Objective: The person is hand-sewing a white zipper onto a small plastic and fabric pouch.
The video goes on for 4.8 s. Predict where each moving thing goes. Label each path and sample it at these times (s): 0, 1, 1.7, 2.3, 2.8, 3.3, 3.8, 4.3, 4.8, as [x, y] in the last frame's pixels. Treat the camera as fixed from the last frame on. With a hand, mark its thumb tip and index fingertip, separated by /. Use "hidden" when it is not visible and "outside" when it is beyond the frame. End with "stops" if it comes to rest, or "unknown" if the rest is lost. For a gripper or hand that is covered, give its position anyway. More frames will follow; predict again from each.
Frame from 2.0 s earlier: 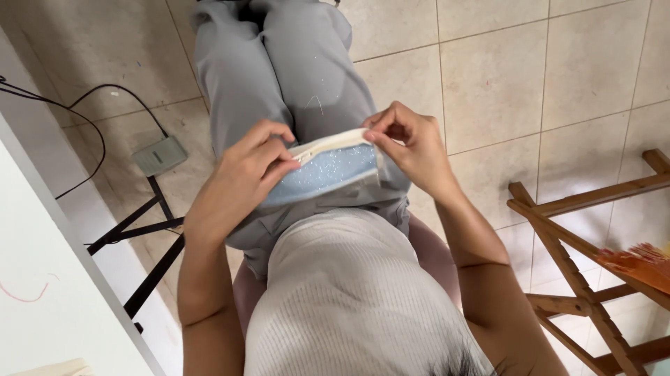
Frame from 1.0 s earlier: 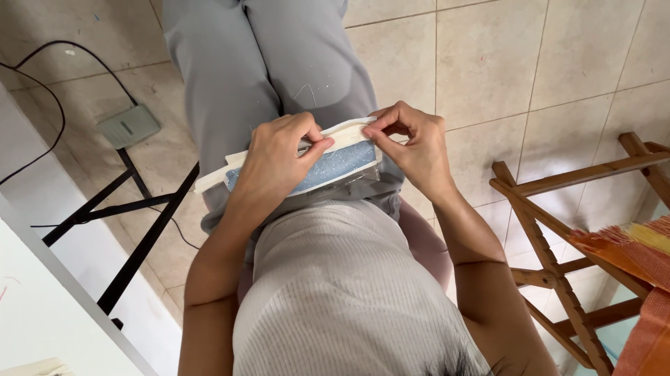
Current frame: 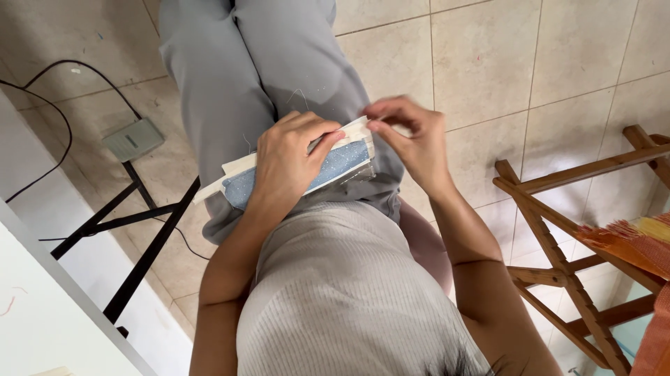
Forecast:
blue fabric and clear plastic pouch with white zipper: [301, 170] [295, 156] [307, 150] [341, 155] [328, 172] [310, 136] [314, 126] [306, 108] [300, 99]
left hand: [341, 135]/[336, 128] [317, 104]/[312, 101] [277, 152]/[274, 113] [269, 177]/[261, 159] [259, 208]/[265, 206] [316, 183]/[324, 155] [335, 202]/[349, 188] [318, 127]/[300, 87] [316, 102]/[271, 50]
right hand: [369, 129]/[371, 118] [342, 129]/[351, 124] [370, 110]/[366, 105] [395, 142]/[406, 133] [385, 185]/[386, 181] [357, 189]/[341, 169] [289, 109]/[296, 79] [296, 98]/[299, 64] [289, 95]/[306, 49]

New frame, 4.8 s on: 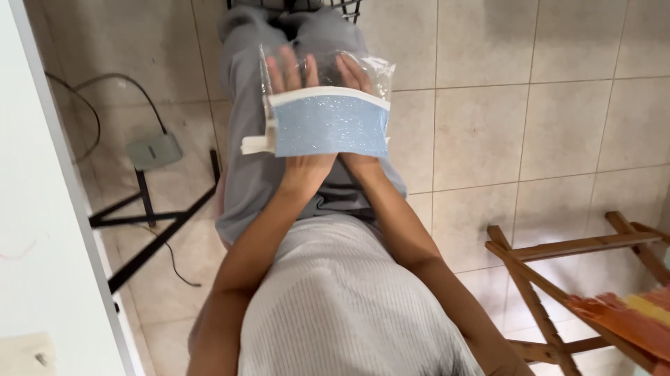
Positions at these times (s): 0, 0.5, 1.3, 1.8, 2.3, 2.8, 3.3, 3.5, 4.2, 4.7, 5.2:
blue fabric and clear plastic pouch with white zipper: [330, 104] [331, 94] [339, 90] [337, 169] [333, 166] [332, 167] [327, 171] [324, 170] [323, 173] stops
left hand: [345, 107]/[308, 59] [327, 108]/[273, 67] [307, 138]/[305, 134] [303, 158]/[304, 146] [341, 127]/[343, 123] [334, 139]/[330, 130] [330, 140]/[324, 135] [328, 138]/[321, 134] [329, 146]/[320, 139] [366, 143]/[363, 130] [366, 137]/[360, 130]
right hand: [320, 101]/[338, 60] [341, 100]/[382, 53] [377, 129]/[377, 120] [387, 151]/[388, 139] [391, 152]/[386, 145] [379, 143]/[384, 130] [376, 125]/[379, 116] [371, 132]/[373, 123] [370, 129]/[376, 129] [373, 141]/[381, 140] [500, 353]/[481, 367]

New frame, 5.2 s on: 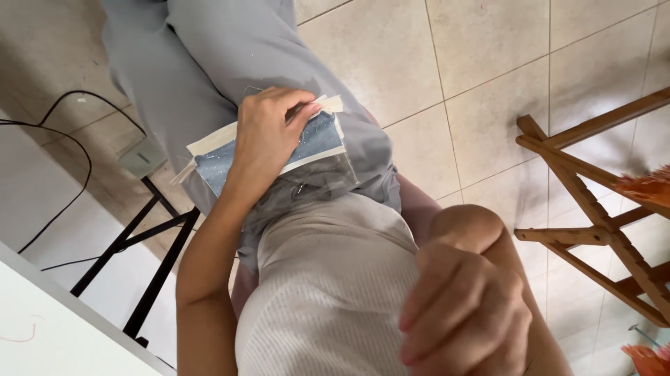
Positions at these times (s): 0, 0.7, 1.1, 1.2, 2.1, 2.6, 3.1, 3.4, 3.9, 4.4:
blue fabric and clear plastic pouch with white zipper: [276, 159] [277, 162] [276, 161] [276, 161] [276, 163] [279, 161] [293, 159] [293, 160] [298, 162] [298, 162]
left hand: [321, 106]/[312, 99] [324, 108]/[316, 101] [320, 106]/[314, 100] [320, 106]/[313, 100] [320, 113]/[316, 103] [317, 109]/[320, 101] [278, 127]/[269, 123] [280, 124]/[272, 121] [282, 132]/[274, 128] [287, 133]/[277, 133]
right hand: [458, 354]/[443, 364] [345, 106]/[348, 99] [342, 105]/[339, 97] [343, 105]/[338, 98] [338, 107]/[333, 101] [339, 110]/[336, 101] [342, 115]/[346, 105] [343, 116]/[346, 108] [347, 119]/[349, 110] [317, 123]/[319, 113]

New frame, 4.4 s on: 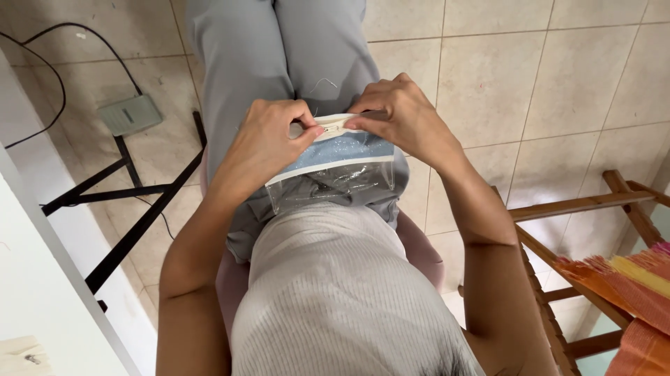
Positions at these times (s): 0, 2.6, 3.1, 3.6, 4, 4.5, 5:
blue fabric and clear plastic pouch with white zipper: [326, 161] [332, 151] [340, 148] stops
left hand: [322, 130]/[310, 128] [322, 113]/[323, 110] [330, 110]/[329, 104] [330, 103]/[330, 99] [328, 104]/[328, 100] [329, 102]/[329, 98] [346, 100]/[342, 97]
right hand: [350, 126]/[354, 116] outside [422, 291]/[413, 324] [403, 310]/[419, 342] [376, 119]/[368, 110] [379, 107]/[365, 90] [373, 106]/[363, 92]

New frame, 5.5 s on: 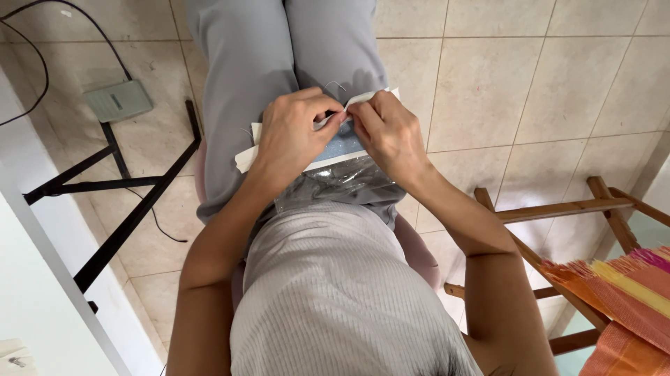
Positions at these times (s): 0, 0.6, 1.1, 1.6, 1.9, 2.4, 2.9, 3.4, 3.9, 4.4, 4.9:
blue fabric and clear plastic pouch with white zipper: [327, 155] [329, 156] [329, 155] [330, 158] [334, 157] [338, 156] [342, 158] [342, 157] [339, 157] [338, 151] [344, 146]
left hand: [344, 117]/[339, 113] [340, 118]/[339, 113] [341, 116]/[340, 112] [316, 132]/[324, 108] [288, 144]/[282, 112] [291, 143]/[278, 135] [289, 129]/[278, 132] [291, 133]/[282, 134] [294, 130]/[281, 130] [290, 124]/[276, 128] [296, 116]/[284, 119]
right hand: [358, 116]/[354, 109] [360, 117]/[362, 113] [363, 117]/[370, 121] [346, 124]/[346, 102] [342, 129]/[345, 113] [337, 130]/[340, 120] [323, 132]/[323, 124] [321, 133]/[321, 121] [315, 127]/[318, 119] [322, 302]/[303, 298] unknown

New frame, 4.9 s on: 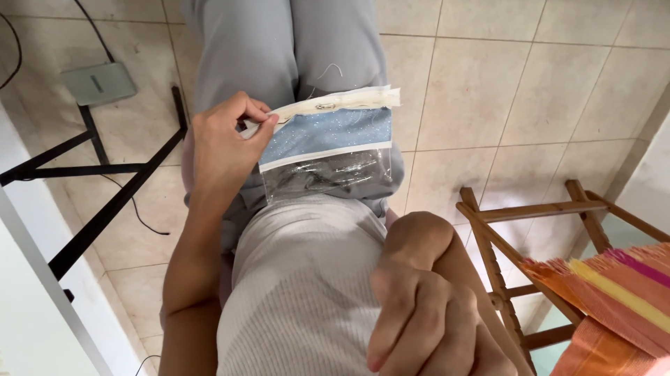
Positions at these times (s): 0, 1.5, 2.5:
left hand: [275, 115]/[264, 119] [282, 126]/[272, 128] [283, 129]/[269, 126]

